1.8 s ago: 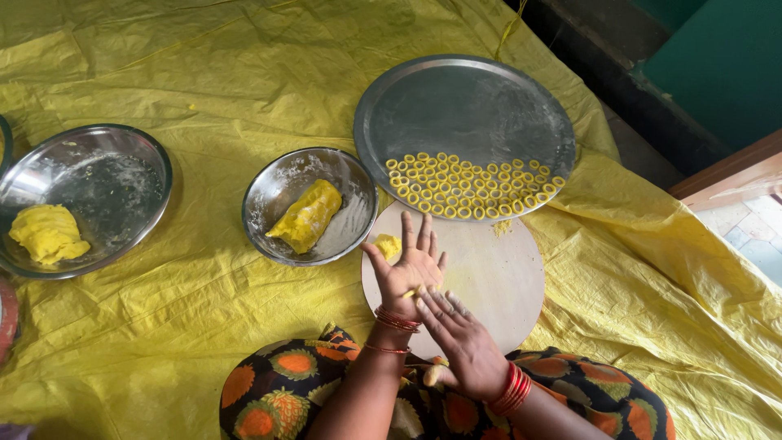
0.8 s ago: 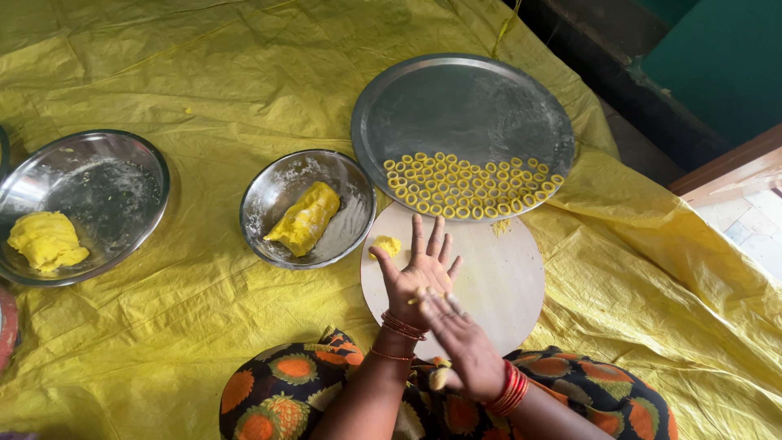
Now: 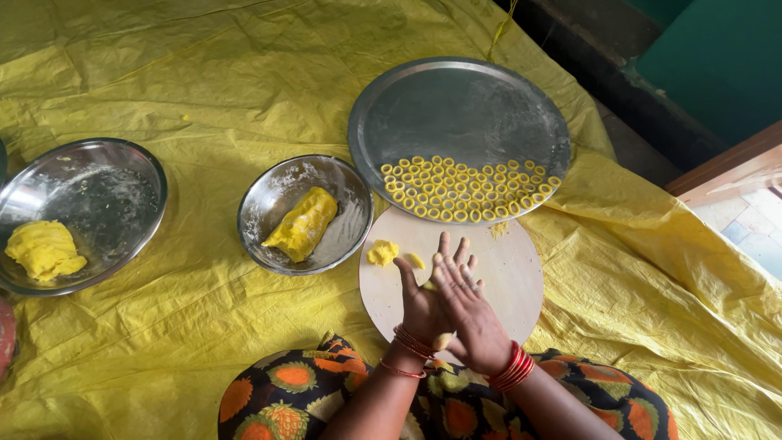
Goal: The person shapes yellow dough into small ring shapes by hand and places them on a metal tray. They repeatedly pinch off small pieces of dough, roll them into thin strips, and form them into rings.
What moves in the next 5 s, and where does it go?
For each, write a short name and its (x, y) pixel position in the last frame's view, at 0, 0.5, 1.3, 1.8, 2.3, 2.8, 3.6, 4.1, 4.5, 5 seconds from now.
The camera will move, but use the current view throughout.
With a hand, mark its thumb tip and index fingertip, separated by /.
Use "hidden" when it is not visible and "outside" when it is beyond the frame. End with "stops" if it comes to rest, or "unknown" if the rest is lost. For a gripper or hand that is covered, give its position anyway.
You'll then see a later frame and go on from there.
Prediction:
yellow dough strip / ring: (430, 286) (411, 295) (418, 297) (420, 294) (408, 304) (413, 309) (417, 306) (425, 301) (420, 305) (434, 306)
left hand: (393, 259)/(446, 231) (367, 256)/(419, 217) (363, 255)/(421, 217) (369, 260)/(427, 221) (351, 254)/(405, 212) (367, 255)/(427, 218) (378, 259)/(436, 224) (390, 262)/(449, 233) (369, 254)/(429, 219) (388, 249)/(449, 227)
right hand: (438, 343)/(440, 268) (432, 377)/(428, 296) (460, 357)/(450, 281) (432, 366)/(429, 292) (454, 370)/(440, 295) (419, 372)/(416, 290) (425, 362)/(426, 283) (426, 350)/(433, 273) (459, 307)/(458, 280) (463, 306)/(463, 295)

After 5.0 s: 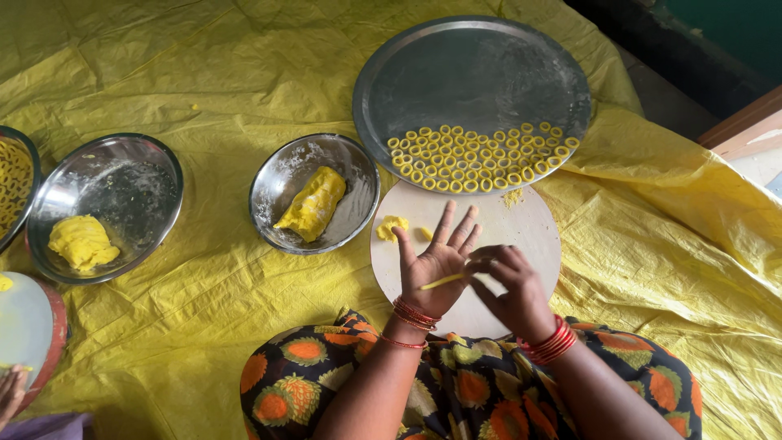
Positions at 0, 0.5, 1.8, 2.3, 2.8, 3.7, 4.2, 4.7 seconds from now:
yellow dough strip / ring: (442, 281) (484, 263) (457, 263) (418, 271) (425, 269) (420, 273) (438, 265) (484, 244)
left hand: (393, 227)/(455, 201) (480, 258)/(493, 252) (403, 233)/(467, 213) (366, 237)/(419, 195) (379, 239)/(436, 203) (371, 240)/(430, 198) (372, 235)/(433, 196) (468, 255)/(481, 242)
right hand: (472, 280)/(471, 269) (506, 255)/(500, 242) (470, 269)/(468, 230) (424, 341)/(430, 267) (423, 330)/(433, 252) (423, 338)/(426, 262) (465, 276)/(463, 257) (506, 242)/(503, 232)

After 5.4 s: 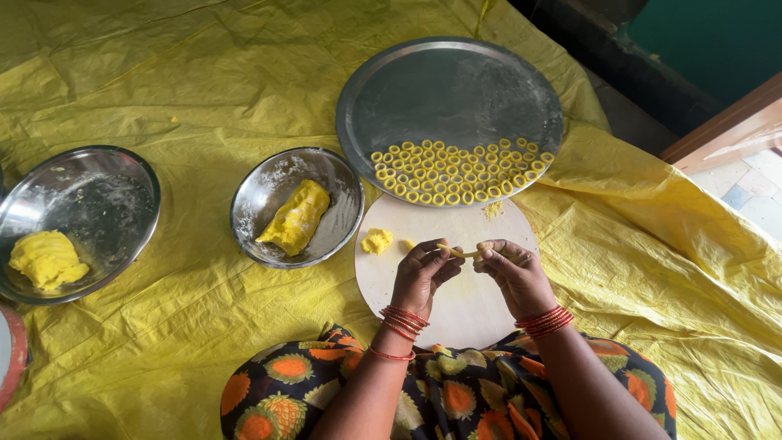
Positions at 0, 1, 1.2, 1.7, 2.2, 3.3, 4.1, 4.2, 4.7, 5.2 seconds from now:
yellow dough strip / ring: (462, 254) (468, 260) (469, 263) (471, 269) (471, 268) (470, 270) (469, 269) (467, 269) (463, 266) (470, 264)
left hand: (444, 251)/(446, 242) (449, 254)/(455, 244) (456, 259)/(460, 250) (459, 264)/(463, 263) (456, 264)/(462, 267) (455, 263)/(451, 251) (452, 263)/(454, 251) (453, 264)/(453, 252) (452, 256)/(455, 255) (441, 251)/(450, 250)
right hand: (489, 253)/(480, 248) (487, 253)/(481, 248) (480, 257)/(474, 252) (474, 267)/(473, 259) (472, 266)/(469, 257) (470, 270)/(465, 258) (469, 272)/(464, 255) (470, 272)/(465, 252) (469, 271)/(467, 252) (477, 258)/(471, 247)

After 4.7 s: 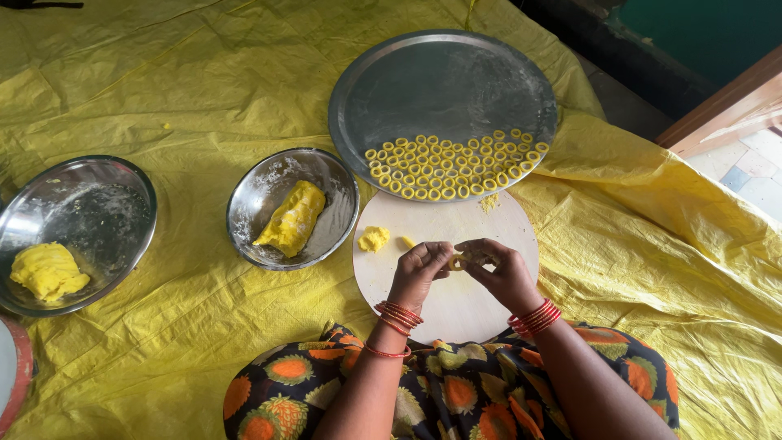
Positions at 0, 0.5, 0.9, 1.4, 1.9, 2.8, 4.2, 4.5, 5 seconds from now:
yellow dough strip / ring: (456, 262) (464, 259) (506, 239) (511, 241) (520, 238) stops
small oblong yellow dough piece: (407, 242) (407, 242) (407, 242) (407, 242) (407, 242) (410, 247) (463, 255) stops
left hand: (447, 252)/(450, 250) (436, 248)/(445, 246) (430, 250)/(438, 247) (425, 248)/(433, 245) (342, 222)/(345, 216) (420, 266)/(418, 252) (460, 254)/(454, 250) (456, 252)/(454, 241) (455, 253)/(452, 240)
right hand: (464, 266)/(462, 247) (472, 253)/(466, 242) (509, 235)/(508, 226) (519, 235)/(515, 227) (521, 224)/(519, 216) (465, 251)/(462, 242) (466, 267)/(468, 244) (467, 264)/(468, 247) (469, 266)/(468, 251)

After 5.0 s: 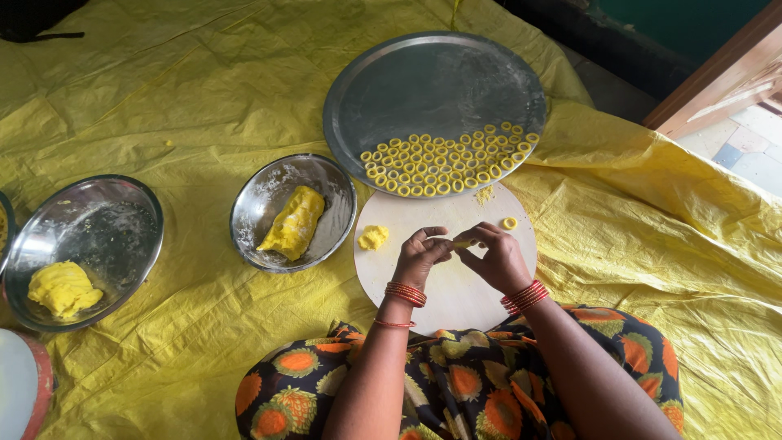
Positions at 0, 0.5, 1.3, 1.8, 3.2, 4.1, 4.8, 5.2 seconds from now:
small oblong yellow dough piece: (459, 244) (470, 237) (470, 237) (435, 263) (438, 256) (492, 248) hidden hidden
tiny yellow dough bit: hidden (423, 241) (402, 248) stops
left hand: (448, 243)/(444, 232) (421, 235)/(421, 232) (414, 244)/(404, 241) (397, 225)/(430, 203) (396, 231)/(436, 205) (461, 246)/(496, 225) (439, 252)/(451, 248) (404, 233)/(436, 215)
right hand: (461, 254)/(459, 239) (467, 244)/(468, 232) (474, 239)/(469, 226) (438, 268)/(436, 256) (432, 276)/(445, 218) (510, 222)/(519, 174) (461, 206)/(459, 174) (432, 245)/(450, 204)

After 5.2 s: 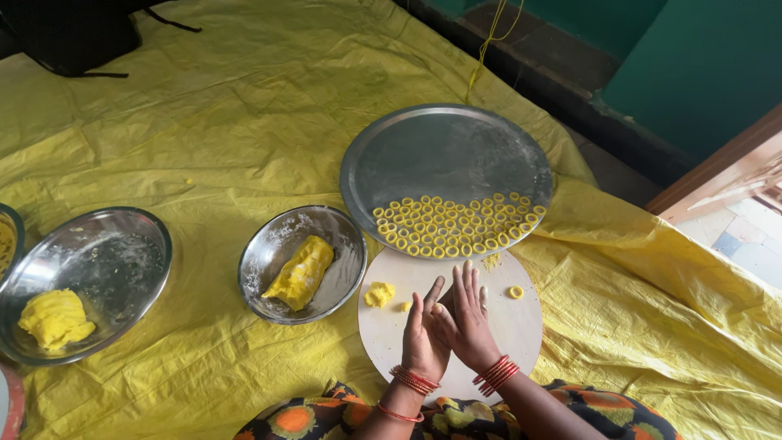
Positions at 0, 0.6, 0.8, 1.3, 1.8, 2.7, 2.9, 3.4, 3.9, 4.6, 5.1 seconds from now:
left hand: (412, 292)/(444, 276) (392, 304)/(447, 288) (394, 303)/(452, 288) (387, 303)/(432, 281) (380, 300)/(420, 275) (379, 301)/(427, 273) (408, 305)/(462, 283) (368, 298)/(393, 264) (405, 308)/(452, 286) (393, 304)/(440, 282) (391, 304)/(442, 281)
right hand: (438, 306)/(459, 266) (425, 332)/(410, 299) (419, 349)/(416, 293) (429, 332)/(433, 309) (433, 328)/(426, 309) (420, 360)/(425, 295) (453, 310)/(466, 259) (411, 393)/(409, 324) (444, 314)/(462, 264) (425, 337)/(438, 277) (432, 330)/(443, 271)

